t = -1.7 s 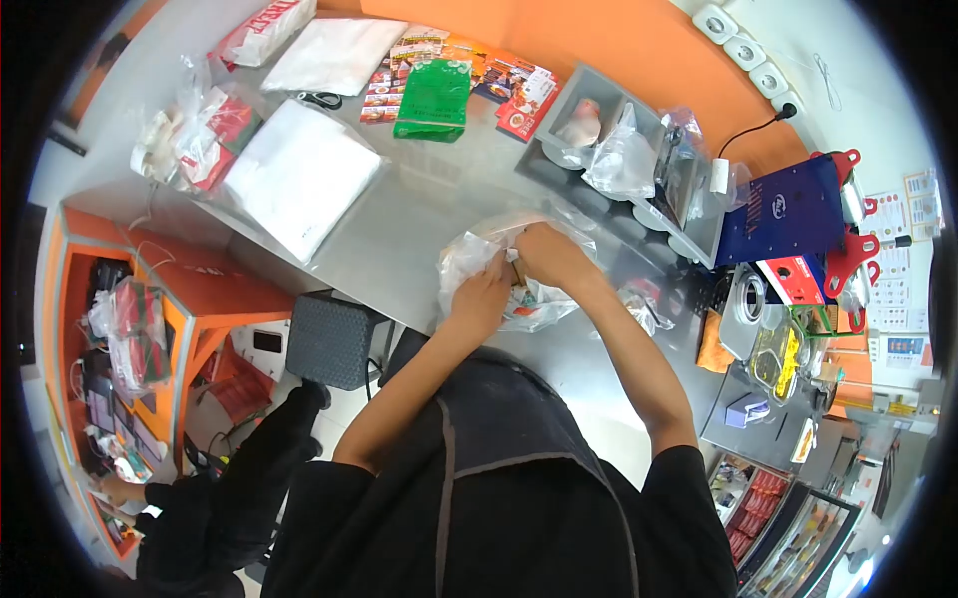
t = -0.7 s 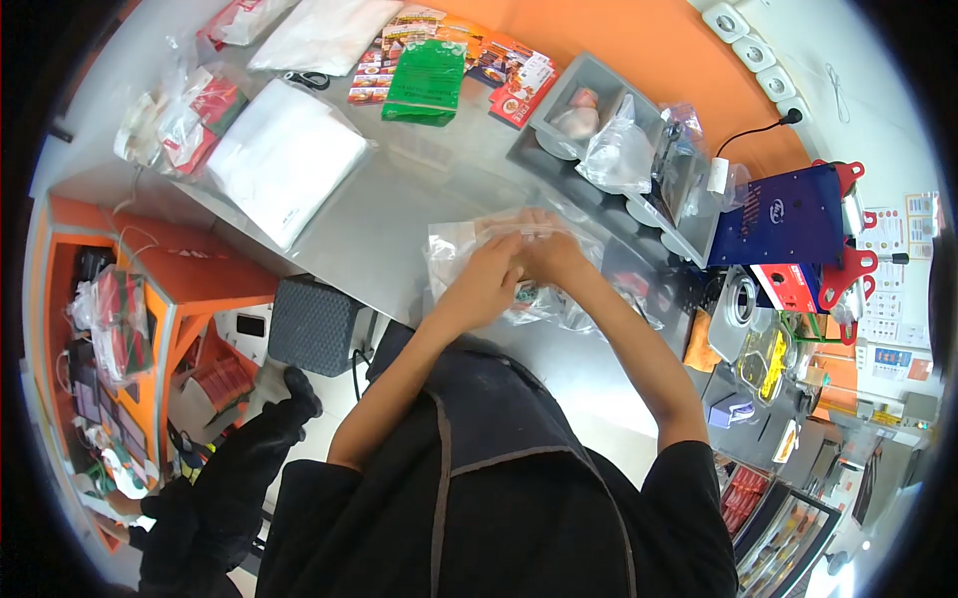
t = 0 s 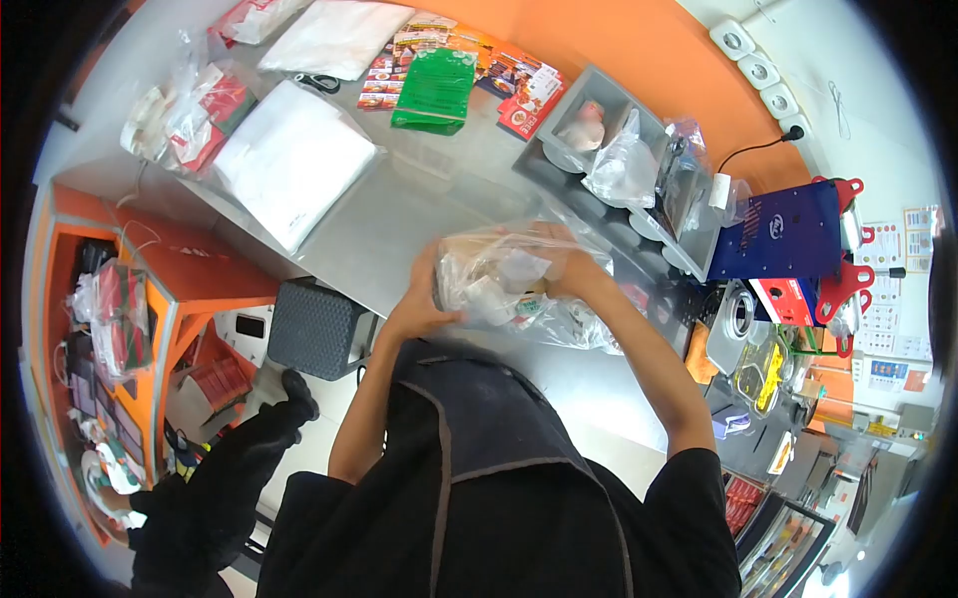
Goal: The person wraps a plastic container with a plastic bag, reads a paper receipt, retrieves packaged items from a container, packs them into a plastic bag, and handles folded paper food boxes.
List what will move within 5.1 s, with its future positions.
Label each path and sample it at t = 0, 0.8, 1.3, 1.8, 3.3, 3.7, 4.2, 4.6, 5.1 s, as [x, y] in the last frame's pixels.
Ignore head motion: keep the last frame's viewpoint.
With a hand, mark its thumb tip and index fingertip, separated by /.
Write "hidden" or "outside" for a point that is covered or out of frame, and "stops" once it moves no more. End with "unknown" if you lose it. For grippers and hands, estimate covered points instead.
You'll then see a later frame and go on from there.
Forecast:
clear plastic bag of packaged food: [516, 284] [504, 294] [499, 292] [507, 301] [500, 280] stops
brown folded paper food box: hidden hidden hidden [532, 302] [551, 307] [577, 322] [582, 349] [590, 396] [601, 413]
left hand: [466, 309]/[435, 237] [505, 288]/[510, 264] [520, 313]/[512, 283] [528, 293]/[525, 284] [547, 297]/[541, 262] [562, 324]/[533, 280] [581, 376]/[549, 320] [588, 416]/[567, 370] [600, 417]/[576, 390]
right hand: [546, 281]/[502, 234] [530, 311]/[517, 257] [526, 310]/[516, 261] [532, 331]/[536, 250] [612, 256]/[555, 271] [604, 363]/[628, 334] [594, 385]/[608, 366] [604, 415]/[615, 411] [618, 424]/[625, 421]

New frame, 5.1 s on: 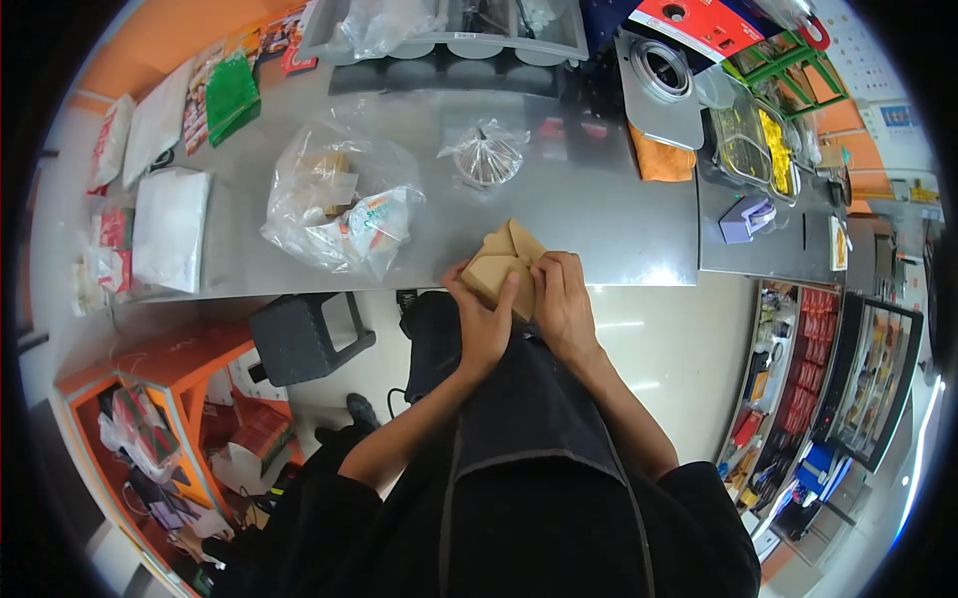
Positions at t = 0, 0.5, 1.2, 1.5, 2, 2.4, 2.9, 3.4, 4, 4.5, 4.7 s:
brown folded paper food box: [504, 269] [531, 239] [538, 237] [538, 233] [539, 247] [537, 263] [537, 248] [536, 233] [525, 244] [512, 247] [508, 247]
left hand: [510, 275]/[465, 257] [527, 254]/[516, 231] [533, 250]/[535, 230] [533, 263]/[538, 245] [536, 257]/[538, 240] [543, 259]/[540, 244] [547, 258]/[542, 238] [523, 249]/[513, 230] [527, 258]/[520, 243] [518, 265]/[510, 263] [518, 265]/[511, 267]
right hand: [533, 273]/[537, 263] [552, 262]/[548, 240] [559, 267]/[550, 245] [556, 265]/[548, 247] [554, 253]/[550, 250] [547, 259]/[547, 244] [545, 227]/[542, 206] [531, 240]/[528, 235] [534, 246]/[535, 243] [524, 251]/[527, 249] [520, 250]/[524, 249]

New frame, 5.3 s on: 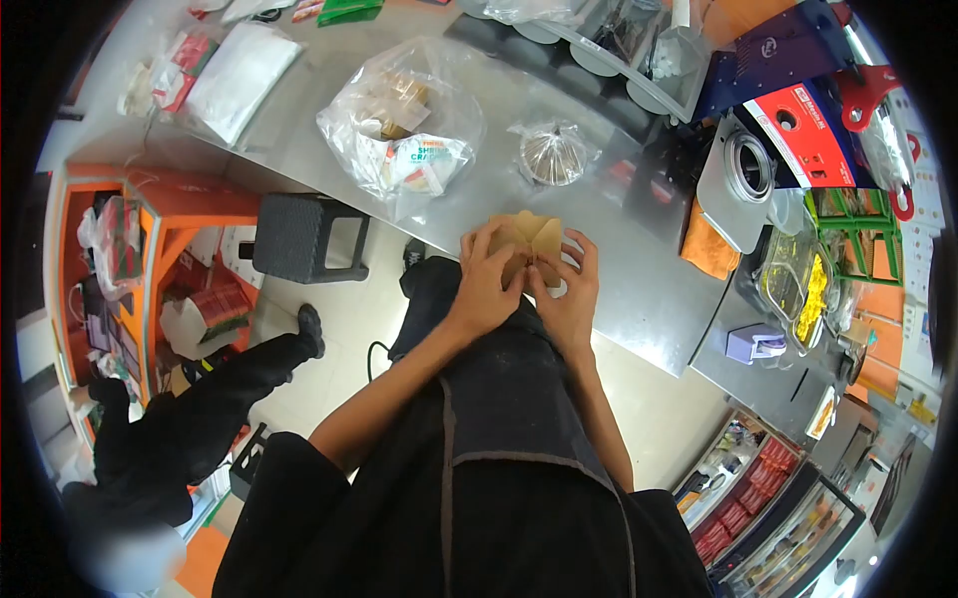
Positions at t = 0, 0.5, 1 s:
left hand: [518, 271]/[519, 247] [498, 269]/[500, 244] [498, 267]/[511, 247]
right hand: [534, 266]/[541, 250] [566, 273]/[564, 248] [558, 294]/[548, 284]

